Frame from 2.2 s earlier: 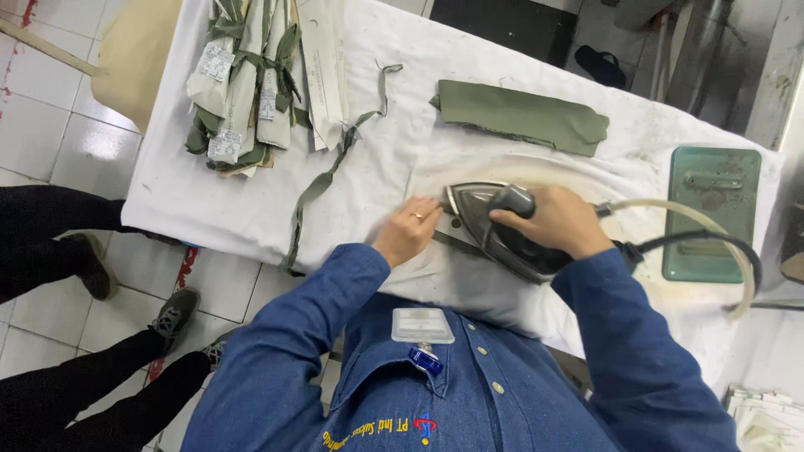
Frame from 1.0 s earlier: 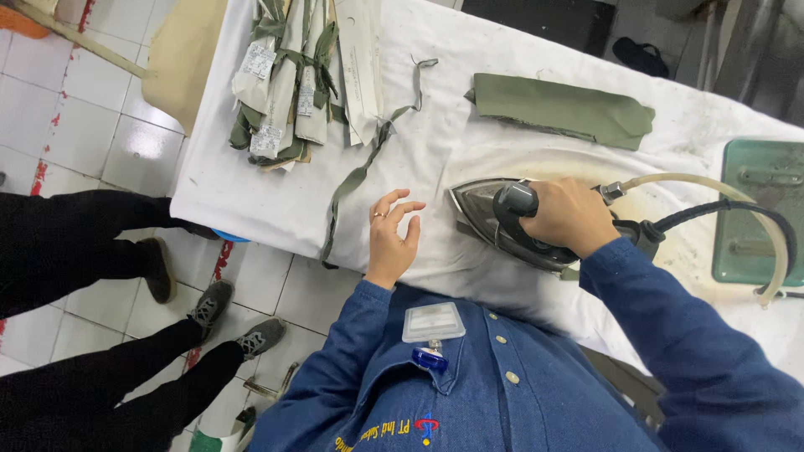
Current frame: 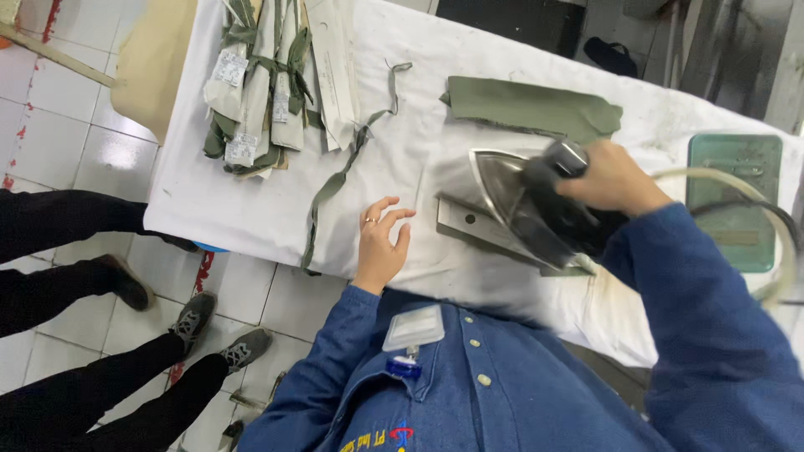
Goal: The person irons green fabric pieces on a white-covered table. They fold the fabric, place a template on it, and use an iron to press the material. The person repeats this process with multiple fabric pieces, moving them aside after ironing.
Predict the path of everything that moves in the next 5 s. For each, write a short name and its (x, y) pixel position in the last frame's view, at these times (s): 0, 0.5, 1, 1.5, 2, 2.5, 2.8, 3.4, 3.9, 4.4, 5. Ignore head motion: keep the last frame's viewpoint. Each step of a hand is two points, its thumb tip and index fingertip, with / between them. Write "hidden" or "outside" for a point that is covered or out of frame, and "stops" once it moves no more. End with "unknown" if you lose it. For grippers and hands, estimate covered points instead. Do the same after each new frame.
black and steel steam iron: (546, 207) (615, 289) (723, 262) (751, 222) (761, 228) (761, 228) (761, 228) (740, 224) (632, 288) (610, 274) (593, 272)
white pointed template with hole: (490, 231) (509, 235) (515, 237) (514, 240) (461, 249) stops
green fabric piece: (492, 245) (511, 248) (527, 226) (524, 226) (522, 242) (506, 233) (503, 234) (502, 237) (496, 233) (488, 227) (501, 233)
left hand: (405, 228)/(411, 217) (446, 220)/(452, 207) (469, 224)/(454, 190) (472, 224)/(451, 187) (508, 247)/(519, 218) (564, 273)/(583, 261) (567, 278)/(582, 266) (562, 282)/(574, 269) (552, 279)/(570, 269) (521, 257)/(537, 232) (477, 203)/(486, 190)
right hand: (547, 185)/(571, 173) (630, 293)/(645, 286) (759, 263)/(760, 258) (767, 216)/outside (589, 274)/(593, 265) (588, 278)/(586, 271) (581, 284)/(578, 272) (751, 197)/(779, 225) (638, 285)/(668, 284) (620, 264)/(641, 260) (604, 276)/(623, 264)

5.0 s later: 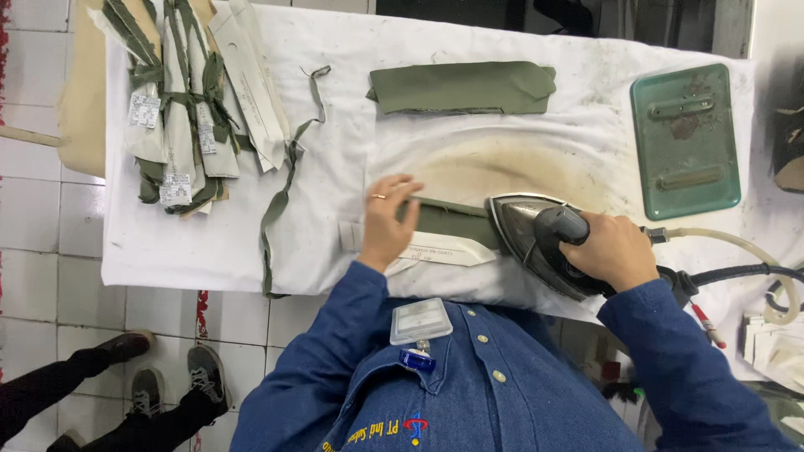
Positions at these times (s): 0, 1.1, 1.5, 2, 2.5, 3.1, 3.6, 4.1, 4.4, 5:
black and steel steam iron: (550, 245) (555, 244) (571, 241) (689, 171) stops
green fabric piece: (455, 223) (455, 223) (455, 223) (466, 230) (463, 224) (282, 223) (285, 225) (262, 227) stops
left hand: (415, 201)/(422, 186) (359, 227)/(367, 214) (383, 225)/(387, 211) (394, 217)/(400, 204) (392, 210)/(395, 206) (189, 225)/(153, 217) (204, 228)/(157, 228) (336, 130)/(329, 107) (461, 89)/(465, 62) (447, 86)/(450, 77)
right hand: (558, 248)/(577, 231) (564, 242)/(576, 228) (580, 244)/(598, 221) (725, 161)/(730, 170) (527, 237)/(530, 227) (353, 211)/(354, 194) (450, 170)/(449, 156) (513, 109)/(520, 99) (513, 106)/(518, 99) (512, 113)/(517, 97)

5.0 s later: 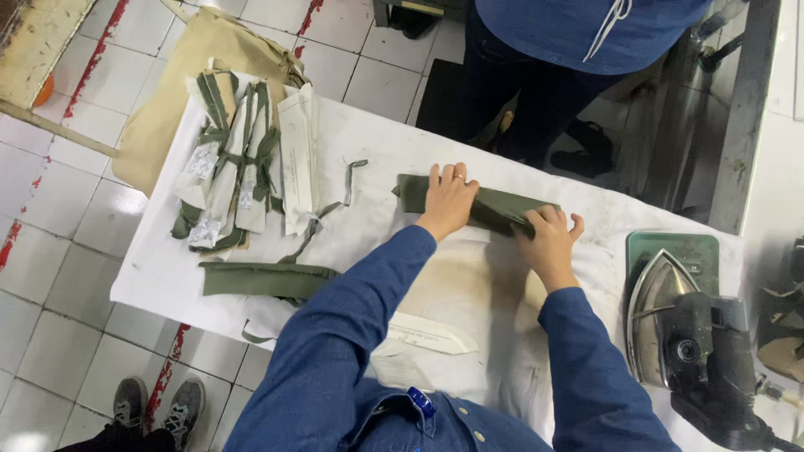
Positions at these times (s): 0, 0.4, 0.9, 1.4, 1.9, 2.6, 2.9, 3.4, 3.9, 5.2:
white pointed template with hole: (417, 333) (417, 333) (417, 333) (332, 255) (323, 281) (323, 281) (323, 281) (323, 281) (323, 281) (445, 336)
green fabric piece: (484, 206) (456, 323) (446, 322) (456, 318) (453, 321) (454, 321) (453, 320) (459, 323) (455, 324) (452, 314)
left hand: (465, 201)/(469, 194) (397, 307)/(399, 286) (373, 346)/(384, 306) (320, 302)/(298, 280) (382, 301)/(381, 298) (383, 306)/(382, 302) (384, 303)/(381, 303) (392, 300)/(387, 297) (391, 307)/(383, 295) (428, 353)/(442, 323)
right hand: (518, 233)/(525, 222) (517, 336)/(517, 317) (519, 346)/(508, 328) (515, 353)/(516, 328) (439, 326)/(428, 303) (440, 336)/(423, 308) (522, 338)/(539, 319) (524, 349)/(529, 342) (517, 364)/(520, 340) (501, 352)/(497, 335)

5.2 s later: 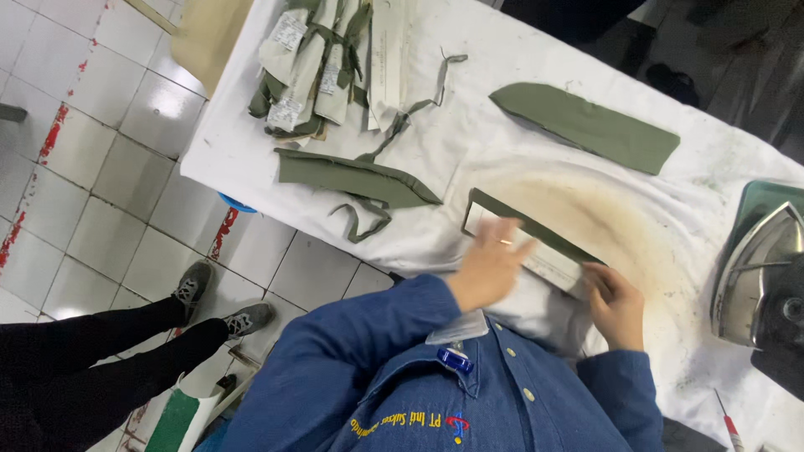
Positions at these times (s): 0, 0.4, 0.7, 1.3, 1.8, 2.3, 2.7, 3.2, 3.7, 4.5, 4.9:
white pointed template with hole: (534, 255) (531, 240) (531, 240) (539, 246) (531, 246) (515, 240) (521, 242) (521, 243) (521, 245) (520, 246) (529, 250)
green fabric piece: (543, 235) (531, 253) (531, 255) (538, 262) (530, 262) (527, 254) (521, 254) (537, 235) (536, 237) (537, 239) (544, 242)
left hand: (511, 271)/(532, 241) (476, 271)/(490, 227) (476, 272)/(490, 226) (479, 272)/(493, 229) (478, 274)/(501, 237) (559, 260)/(583, 235) (592, 273)/(602, 266) (588, 282)/(591, 281) (585, 286)/(590, 283) (587, 290)/(595, 284) (589, 292)/(603, 286)
right hand: (588, 281)/(587, 264) (586, 265)/(584, 250) (586, 266)/(584, 250) (593, 279)/(615, 270) (596, 285)/(602, 281) (597, 284)/(638, 272) (591, 289)/(589, 282) (593, 298)/(597, 283) (585, 303)/(589, 290) (577, 307)/(584, 292) (688, 320)/(699, 310)

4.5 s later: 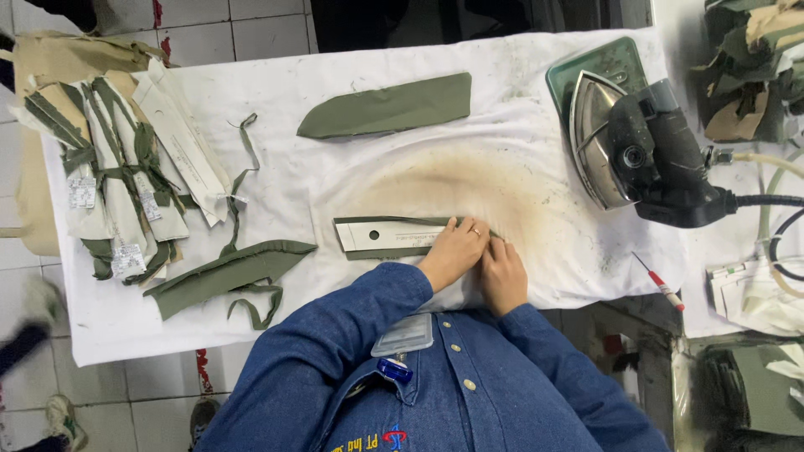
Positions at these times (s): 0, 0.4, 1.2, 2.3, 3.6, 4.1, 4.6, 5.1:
black and steel steam iron: (628, 148) (628, 148) (539, 236) (509, 224) (498, 226) (494, 224) (490, 223) (445, 226)
white pointed template with hole: (410, 236) (414, 237) (412, 237) (399, 240) (407, 241) (405, 241) (420, 239) (384, 239)
green fabric piece: (417, 222) (419, 224) (413, 224) (397, 231) (405, 227) (395, 231) (422, 252) (391, 255)
left hand: (480, 239)/(484, 230) (478, 242)/(486, 230) (476, 244)/(479, 238) (418, 237)/(425, 233) (349, 247)/(346, 256) (362, 246)/(357, 230) (376, 251)/(388, 229) (354, 231)/(355, 228)
right hand: (484, 257)/(481, 242) (558, 219)/(559, 207) (551, 235)/(563, 212) (477, 221)/(517, 216) (487, 231)/(498, 222) (488, 225)/(499, 207) (482, 215)/(492, 199) (403, 238)/(435, 207)

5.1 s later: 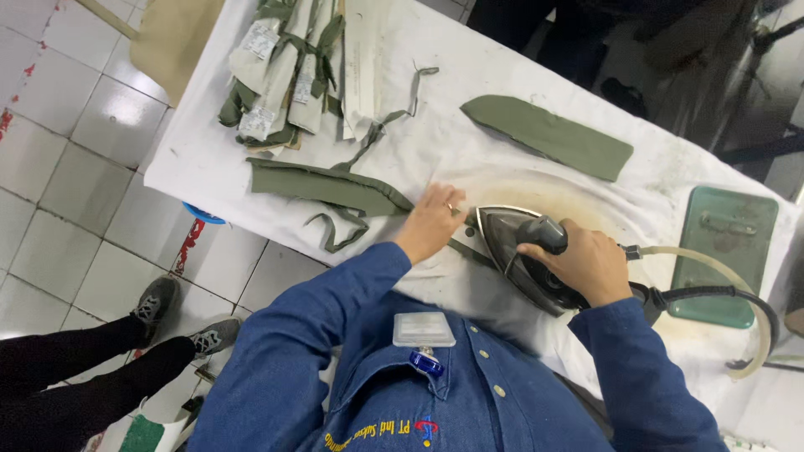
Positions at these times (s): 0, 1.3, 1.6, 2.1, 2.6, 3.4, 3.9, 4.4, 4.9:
black and steel steam iron: (530, 257) (499, 239) (497, 239) (592, 280) (570, 327) (721, 279) stops
white pointed template with hole: (472, 236) hidden hidden (514, 249) (517, 257) (507, 256) (486, 272) stops
green fabric piece: (475, 254) (445, 236) (445, 236) (445, 236) (531, 249) (525, 246) (503, 248) (469, 212) (337, 186)
left hand: (459, 214)/(463, 212) (355, 214)/(362, 210) (382, 222)/(389, 217) (432, 238)/(442, 233) (468, 235)/(477, 231) (479, 229)/(457, 198) (470, 211)/(472, 202) (396, 205)/(398, 196) (272, 158)/(243, 142)
right hand: (527, 246)/(561, 237) (495, 230)/(510, 212) (495, 233)/(512, 213) (639, 272)/(647, 267) (628, 336)/(633, 319) (700, 280)/(759, 259) (575, 286)/(576, 277) (559, 216)/(555, 210) (406, 201)/(416, 197)

